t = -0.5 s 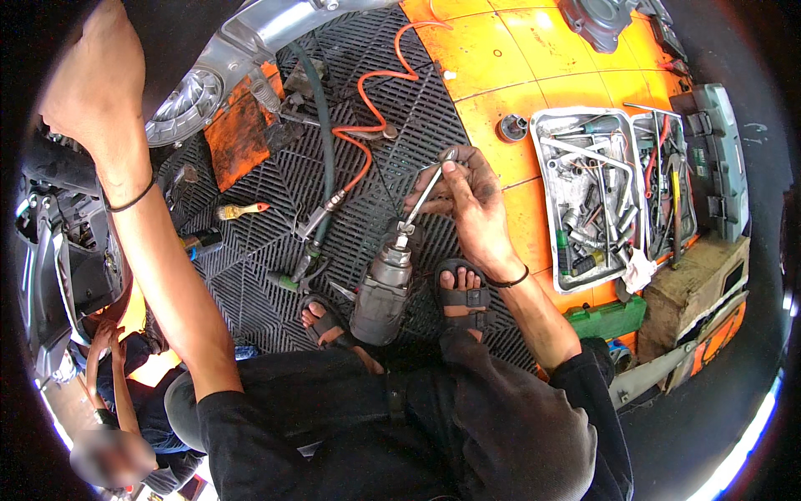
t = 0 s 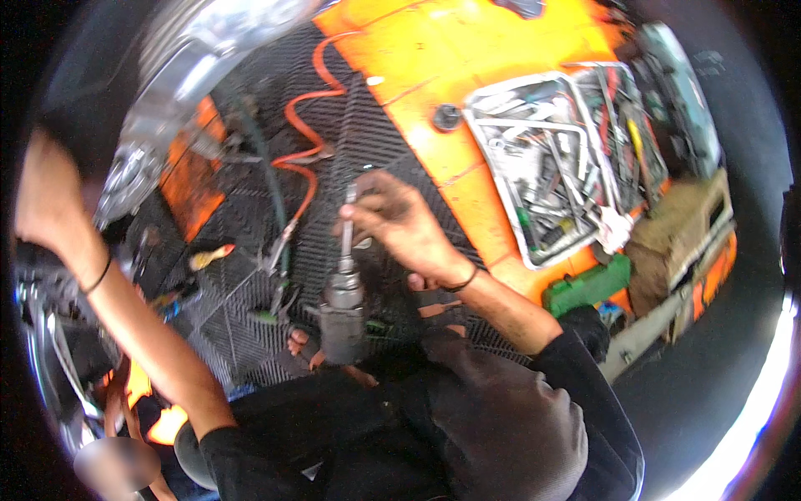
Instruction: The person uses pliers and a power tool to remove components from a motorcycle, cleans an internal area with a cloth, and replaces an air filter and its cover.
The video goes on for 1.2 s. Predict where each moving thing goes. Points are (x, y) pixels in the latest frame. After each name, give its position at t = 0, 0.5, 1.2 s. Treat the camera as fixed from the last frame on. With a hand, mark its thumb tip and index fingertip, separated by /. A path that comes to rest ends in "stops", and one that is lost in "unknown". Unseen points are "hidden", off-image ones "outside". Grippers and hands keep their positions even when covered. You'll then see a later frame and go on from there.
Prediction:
green and black screwdriver: (523, 217) (529, 199) hidden
right hand: (348, 207)/(352, 200) (528, 190)/(529, 181) unknown

